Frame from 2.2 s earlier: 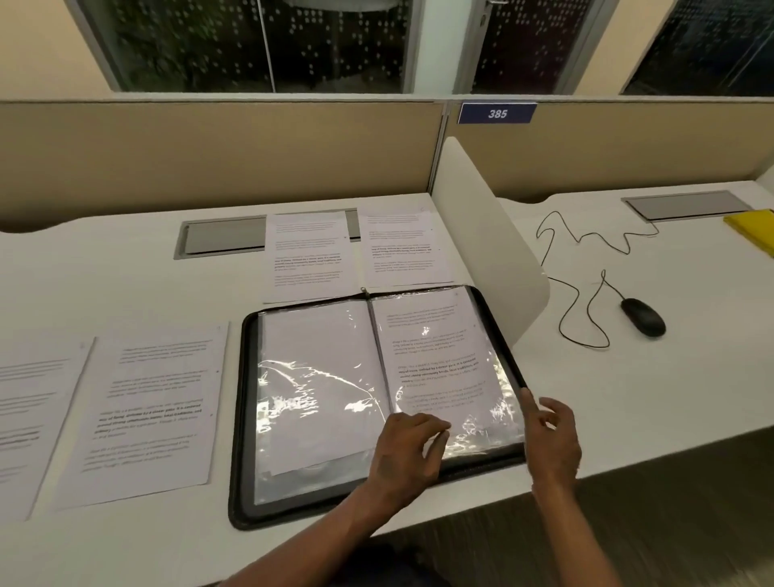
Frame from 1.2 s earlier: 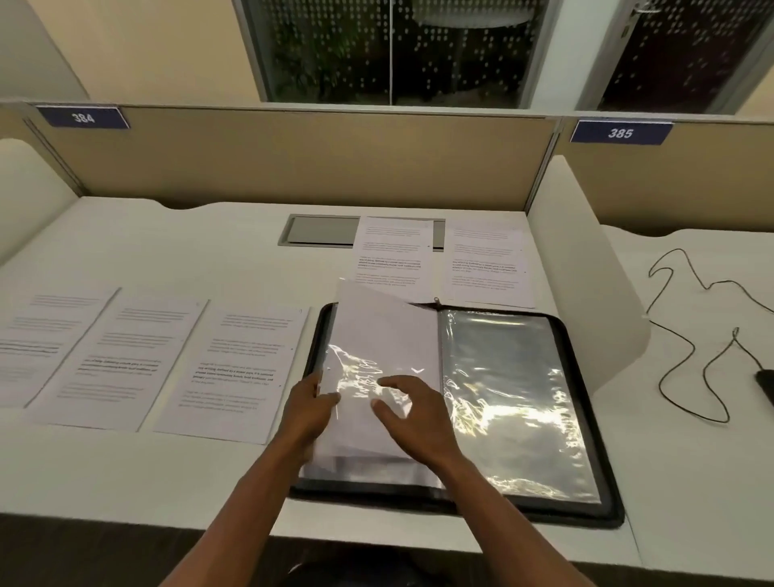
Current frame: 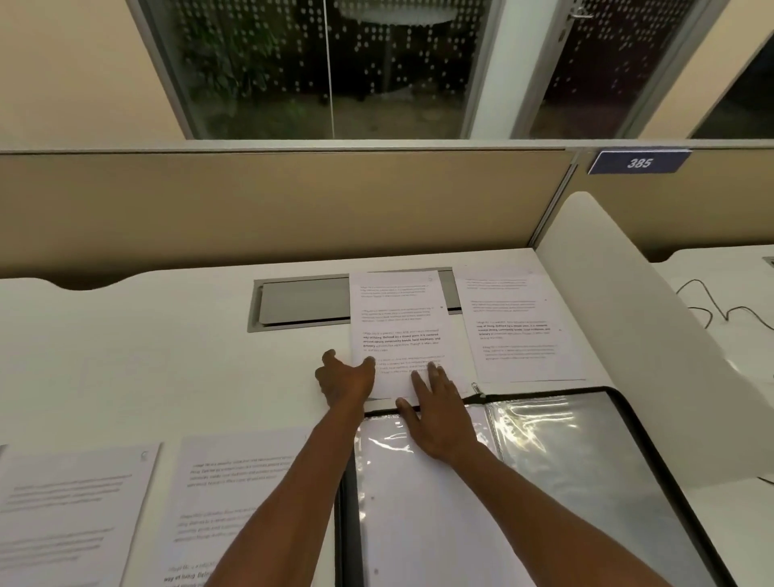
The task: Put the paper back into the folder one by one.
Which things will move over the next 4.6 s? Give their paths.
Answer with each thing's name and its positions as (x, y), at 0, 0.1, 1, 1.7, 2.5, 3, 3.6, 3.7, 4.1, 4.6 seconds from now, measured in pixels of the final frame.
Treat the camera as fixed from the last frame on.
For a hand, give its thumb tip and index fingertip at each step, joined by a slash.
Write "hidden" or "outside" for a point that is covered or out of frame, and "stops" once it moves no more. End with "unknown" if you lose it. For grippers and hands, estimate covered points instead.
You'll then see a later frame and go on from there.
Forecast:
printed paper sheet: (404, 332) (400, 330) (465, 448) outside outside outside outside outside outside outside
left hand: (372, 357)/(334, 354) (368, 357)/(340, 353) (417, 507)/(403, 474) outside outside outside outside outside outside outside
right hand: (403, 396)/(417, 371) (403, 395)/(415, 369) (568, 506)/(529, 487) outside outside outside outside outside outside outside

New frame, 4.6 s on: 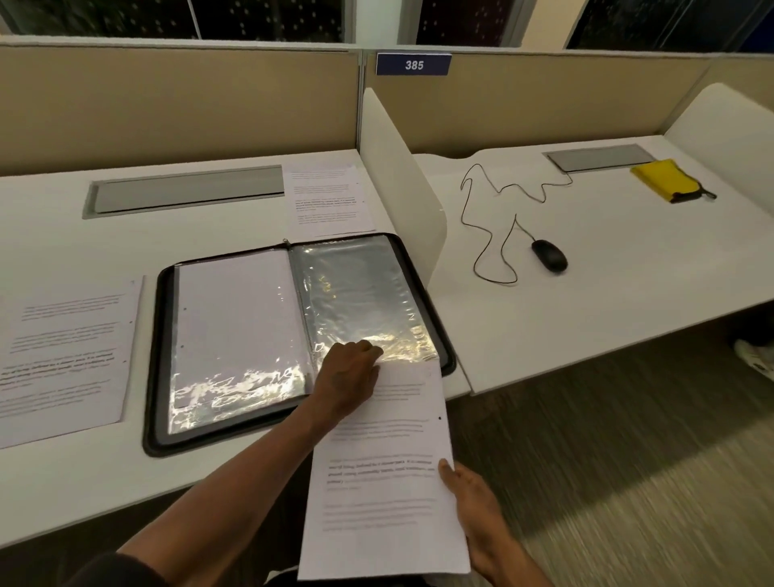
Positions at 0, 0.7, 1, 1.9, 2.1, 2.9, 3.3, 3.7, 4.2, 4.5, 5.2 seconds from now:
printed paper sheet: (382, 458) (395, 437) (389, 410) (370, 374) (374, 366) (381, 331) (371, 305) (353, 289) (352, 288) (358, 293) (272, 296)
left hand: (374, 364)/(375, 359) (397, 355)/(393, 366) (400, 367)/(403, 363) (340, 422)/(334, 405) (355, 402)/(351, 383) (371, 358)/(372, 356) (370, 354)/(368, 349) (365, 353)/(367, 345) (359, 352)/(359, 344) (364, 353)/(361, 343) (267, 340)/(241, 319)
right hand: (441, 466)/(426, 469) (441, 434)/(436, 420) (436, 403)/(430, 391) (424, 401)/(434, 382) (430, 387)/(444, 366) (388, 381)/(382, 351) (371, 357)/(355, 346) (351, 372)/(354, 340) (407, 342)/(411, 341) (406, 321)/(415, 311) (323, 319)/(317, 310)

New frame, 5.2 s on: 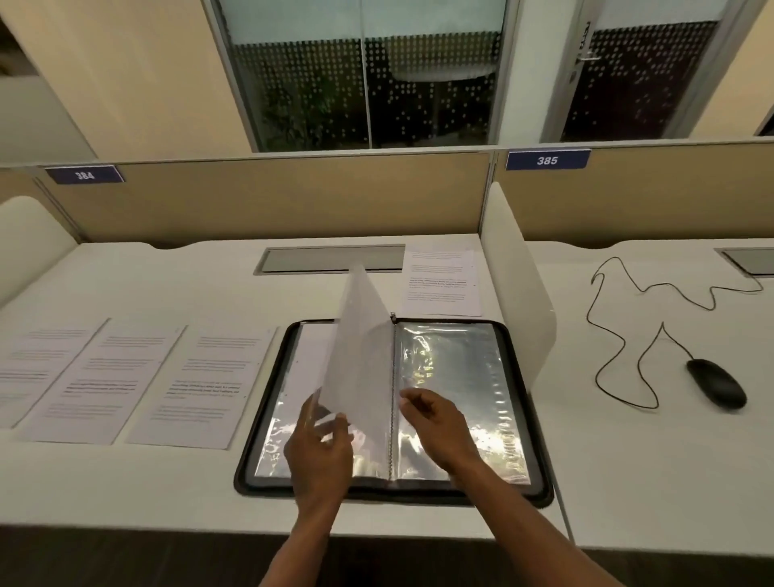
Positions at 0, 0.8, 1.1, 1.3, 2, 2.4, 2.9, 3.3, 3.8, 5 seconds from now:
printed paper sheet: (359, 369) (323, 375) (325, 391) stops
printed paper sheet: (441, 282) (441, 282) (441, 282) (441, 282) (434, 277) (441, 277) (400, 312) (353, 348) (342, 337) (424, 400)
left hand: (341, 414)/(324, 388) (287, 449)/(294, 416) (354, 372)/(356, 354) (392, 330)/(393, 323) (404, 300)/(393, 277) (398, 290)/(386, 276) (364, 333)/(364, 316) (313, 392)/(313, 375) (304, 366)/(307, 346) (371, 445)/(373, 417)
right hand: (398, 406)/(395, 394) (356, 454)/(362, 428) (399, 410)/(421, 390) (420, 417)/(450, 392) (433, 320)/(460, 309) (418, 324)/(440, 311) (439, 420)/(486, 401) (435, 430)/(479, 406) (405, 412)/(428, 376) (462, 438)/(464, 429)

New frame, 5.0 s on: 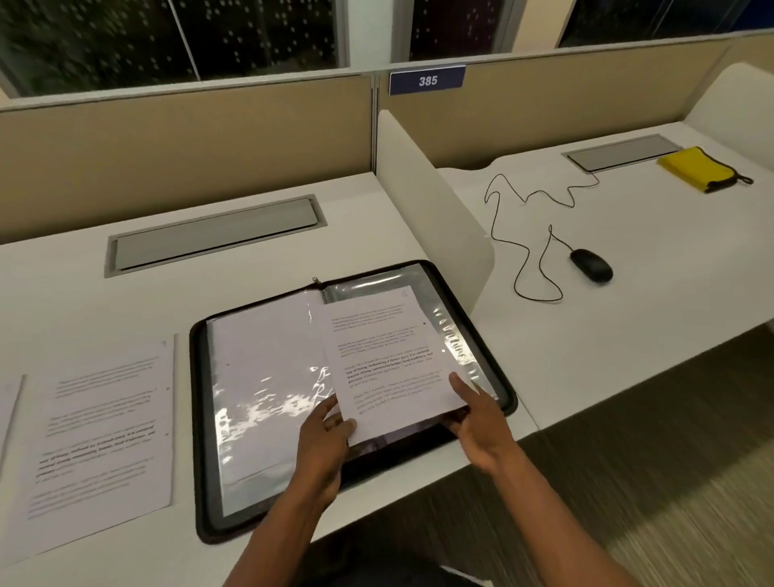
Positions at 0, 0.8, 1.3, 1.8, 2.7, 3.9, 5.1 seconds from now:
printed paper sheet: (387, 359) (537, 450) (593, 536) (566, 547) (544, 532) (546, 529) (516, 510)
left hand: (355, 426)/(346, 397) (434, 423)/(434, 413) (429, 417)/(431, 419) (437, 414)/(432, 415) (435, 413)/(431, 417) (447, 411)/(436, 410) (416, 475)/(409, 453)
right hand: (447, 385)/(442, 374) (576, 508)/(577, 475) outside/(630, 532) (616, 557)/(600, 521) (606, 547)/(593, 519) (610, 552)/(602, 525) (576, 557)/(578, 529)

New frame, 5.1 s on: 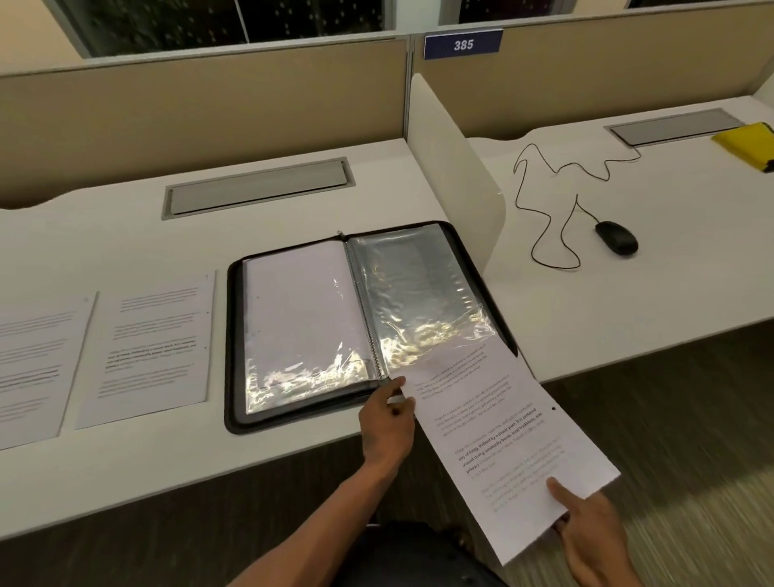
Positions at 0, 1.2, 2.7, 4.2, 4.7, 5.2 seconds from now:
printed paper sheet: (496, 436) (488, 433) (457, 393) (465, 410) (479, 418) (487, 411)
left hand: (409, 399)/(405, 380) (408, 376)/(400, 358) (398, 371)/(399, 370) (397, 366)/(398, 363) (398, 369)/(401, 355) (406, 382)/(405, 357)
right hand: (549, 485)/(556, 464) (532, 491)/(537, 480) (421, 389)/(416, 355) (511, 379)/(510, 375) (521, 358)/(518, 351) (521, 352)/(517, 345)

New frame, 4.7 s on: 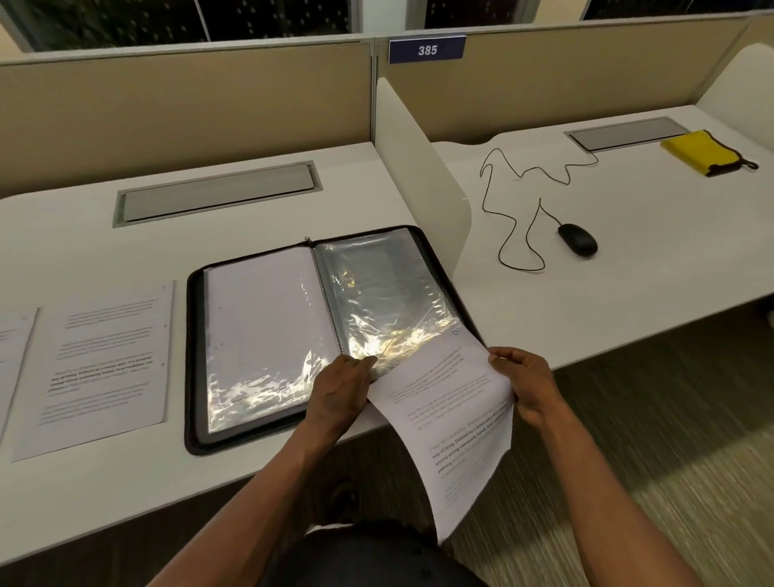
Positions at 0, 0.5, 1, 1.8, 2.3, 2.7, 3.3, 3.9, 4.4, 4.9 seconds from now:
printed paper sheet: (450, 424) (457, 417) (460, 418) (456, 415) (457, 416) (449, 419) (440, 411) (439, 394) (438, 393) (431, 397)
left hand: (368, 378)/(371, 363) (376, 391)/(375, 365) (377, 395)/(392, 357) (383, 355)/(379, 374) (405, 369)/(401, 359) (410, 372)/(409, 355) (404, 377)/(407, 354) (373, 384)/(376, 358) (370, 389)/(371, 376) (365, 389)/(367, 375)
right hand: (490, 362)/(487, 355) (489, 356)/(485, 349) (487, 360)/(482, 352) (485, 356)/(476, 346) (487, 359)/(479, 351) (480, 358)/(471, 350) (413, 395)/(411, 373) (408, 384)/(403, 350) (393, 380)/(399, 346) (388, 369)/(415, 332)

